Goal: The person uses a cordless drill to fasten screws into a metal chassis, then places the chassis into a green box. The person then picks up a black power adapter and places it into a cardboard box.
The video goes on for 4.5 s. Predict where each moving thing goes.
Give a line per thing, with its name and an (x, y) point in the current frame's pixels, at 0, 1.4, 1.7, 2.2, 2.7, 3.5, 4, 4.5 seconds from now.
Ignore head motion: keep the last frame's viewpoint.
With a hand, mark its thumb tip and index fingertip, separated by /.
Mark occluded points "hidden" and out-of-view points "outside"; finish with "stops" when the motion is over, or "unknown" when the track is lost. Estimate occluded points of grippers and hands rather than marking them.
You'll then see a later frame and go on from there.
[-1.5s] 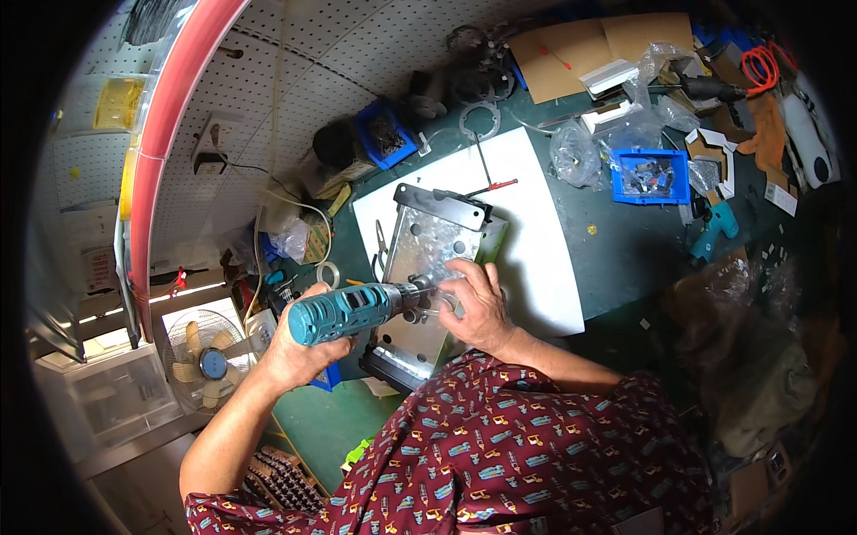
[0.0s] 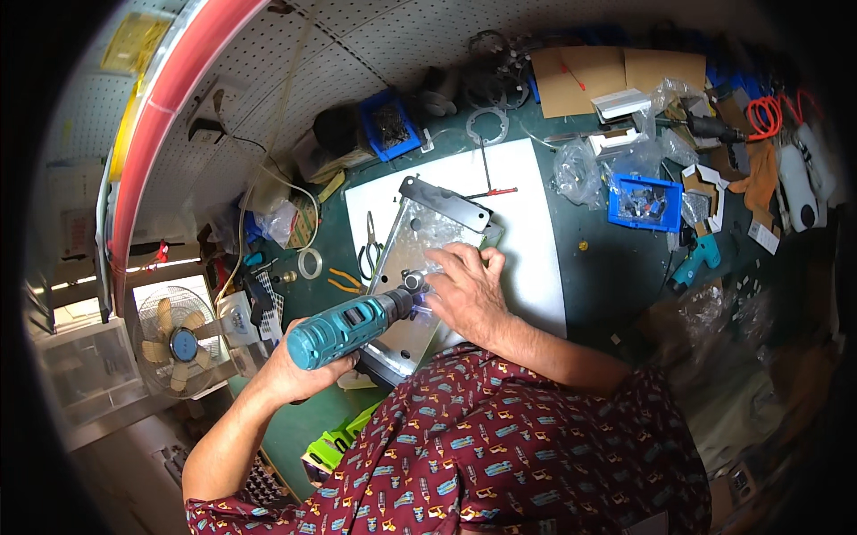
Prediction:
teal cordless drill: (348, 329) (352, 370) (355, 364) (361, 341) (357, 352) (332, 354) (341, 346) (337, 340)
left hand: (354, 360)/(355, 342) (368, 391)/(366, 377) (369, 389)/(365, 373) (344, 368)/(345, 344) (349, 382)/(348, 356) (347, 378)/(342, 365) (351, 373)/(345, 357) (342, 366)/(333, 349)
right hand: (431, 301)/(432, 281) (441, 285)/(442, 274) (451, 274)/(447, 263) (452, 272)/(446, 263) (460, 272)/(458, 258) (423, 318)/(434, 312) stops

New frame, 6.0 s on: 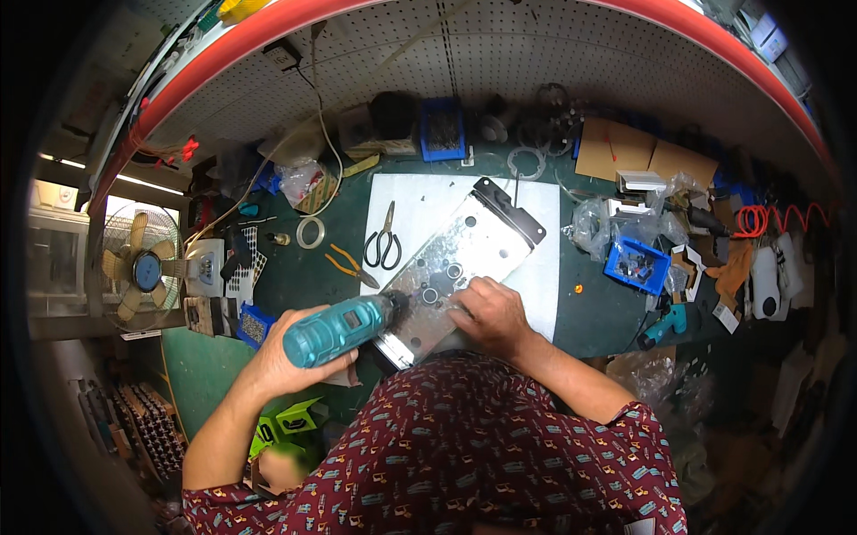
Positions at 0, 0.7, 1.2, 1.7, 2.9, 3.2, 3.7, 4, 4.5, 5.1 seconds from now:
teal cordless drill: (341, 330) (362, 336) (362, 333) (363, 332) (376, 312) (373, 313) (380, 310) (384, 313) (387, 305) (434, 340)
left hand: (356, 358)/(348, 333) (383, 360)/(374, 346) (379, 357)/(371, 340) (382, 360)/(370, 336) (390, 346)/(382, 324) (392, 345)/(392, 320) (396, 344)/(386, 325) (393, 346)/(380, 329) (403, 336)/(399, 314) (423, 358)/(406, 341)
right hand: (457, 311)/(463, 304) (459, 306)/(463, 300) (447, 313)/(457, 309) (401, 316)/(385, 355) (417, 302)/(395, 340) (415, 302)/(394, 341) (425, 296)/(394, 342) (432, 301)/(408, 338) (517, 221)/(531, 210) (494, 218)/(500, 219)

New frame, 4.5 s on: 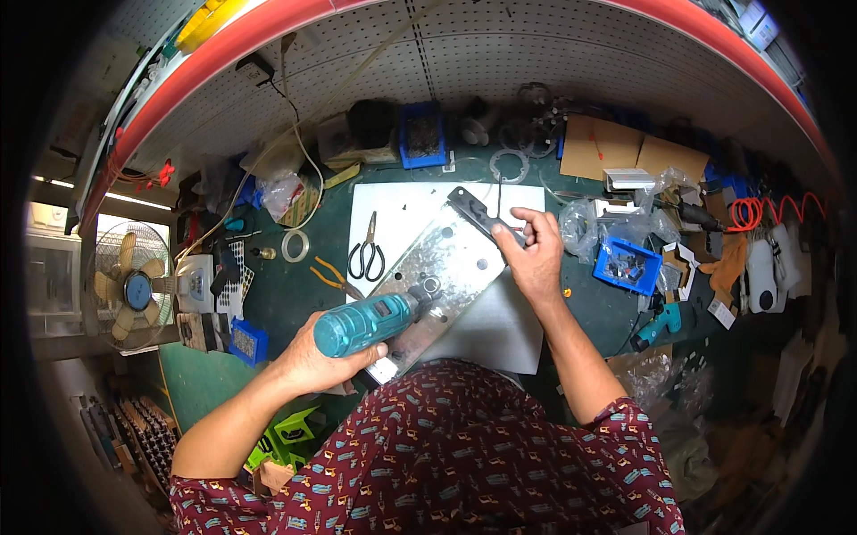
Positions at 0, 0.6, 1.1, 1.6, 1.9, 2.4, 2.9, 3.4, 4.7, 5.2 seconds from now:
teal cordless drill: (366, 322) (415, 356) (415, 357) (424, 360) (446, 367) (391, 370) (353, 351) (342, 345) (327, 361) (333, 363)
left hand: (383, 353)/(378, 331) (404, 375)/(386, 357) (410, 378)/(389, 357) (414, 380)/(393, 360) (426, 387)/(400, 368) (389, 386)/(386, 359) (381, 375)/(376, 353) (370, 371)/(366, 359) (354, 382)/(348, 356) (351, 383)/(345, 362)
right hand: (497, 229)/(512, 217) (474, 227)/(481, 227) (479, 231)/(483, 231) (474, 231)/(481, 220) (474, 228)/(479, 218) (545, 239)/(538, 226) (485, 301)/(480, 294) (468, 301)/(453, 294) (451, 201)/(443, 200) (465, 189)/(461, 189)

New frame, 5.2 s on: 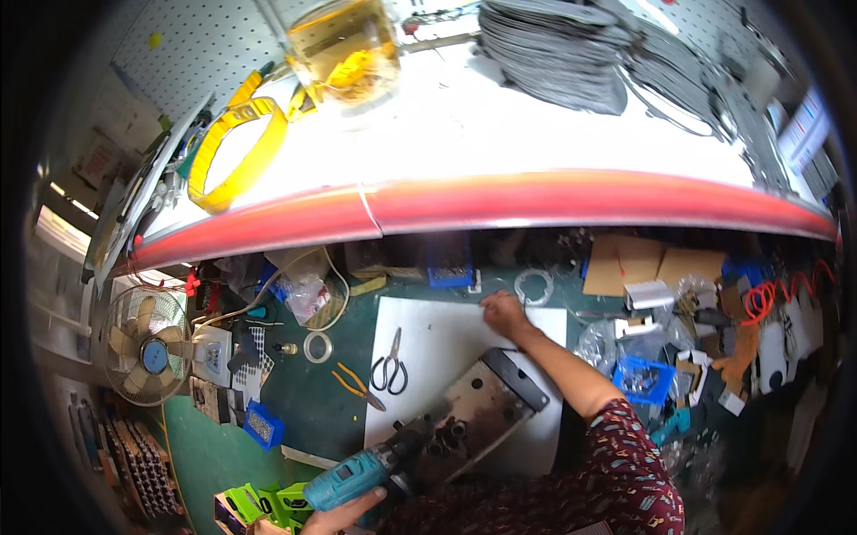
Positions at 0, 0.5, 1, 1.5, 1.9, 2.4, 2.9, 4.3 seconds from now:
teal cordless drill: (356, 475) (367, 465) (395, 467) (367, 480) (366, 485) (383, 483) (383, 479) (393, 470)
left hand: (373, 493)/(367, 474) (385, 480)/(382, 456) (430, 468)/(431, 442) (388, 506)/(385, 486) (390, 503)/(383, 495) (398, 495)/(394, 476) (402, 495)/(396, 481) (371, 505)/(369, 477)
right hand: (485, 307)/(481, 306) (528, 428)/(518, 419) (501, 440)/(492, 431) (498, 464)/(484, 454) (469, 442)/(455, 427) (474, 431)/(455, 412) (477, 431)/(463, 410) (369, 508)/(392, 469)

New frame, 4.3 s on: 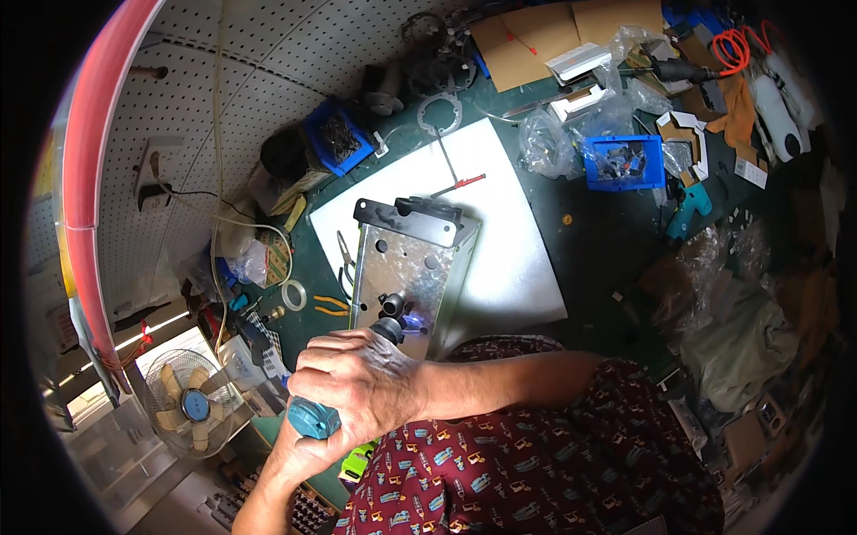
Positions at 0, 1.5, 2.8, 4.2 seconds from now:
left hand: (351, 431)/(339, 402) (348, 431)/(351, 418) (363, 429)/(351, 419) (382, 415)/(373, 380)
right hand: (312, 444)/(318, 393) (318, 437)/(321, 384) (331, 442)/(333, 386) (416, 230)/(417, 197)

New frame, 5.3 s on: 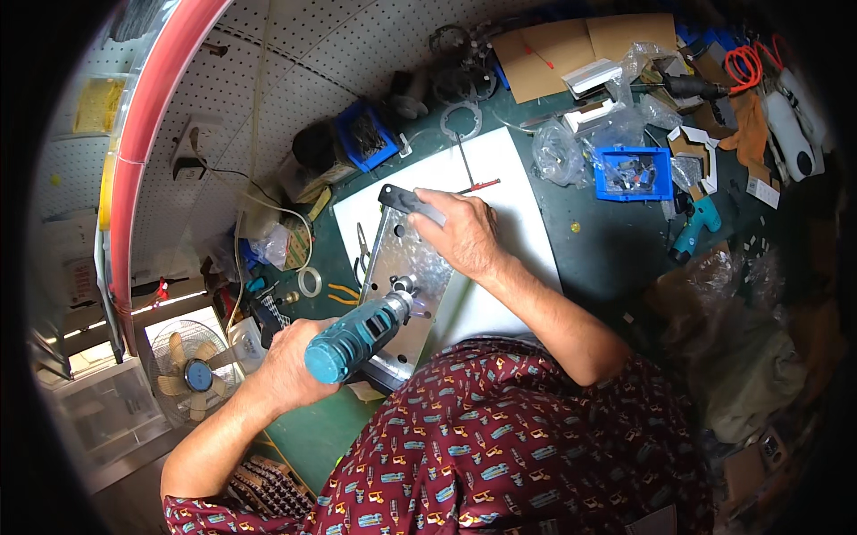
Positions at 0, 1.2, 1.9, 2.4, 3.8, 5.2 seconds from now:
teal cordless drill: (358, 336) (326, 317) (329, 309) (313, 349) (337, 373) (346, 358)
left hand: (345, 371)/(344, 347) (344, 348)/(343, 317) (348, 339)/(353, 311) (340, 373)/(332, 345) (361, 392)/(355, 371) (364, 389)/(361, 359)

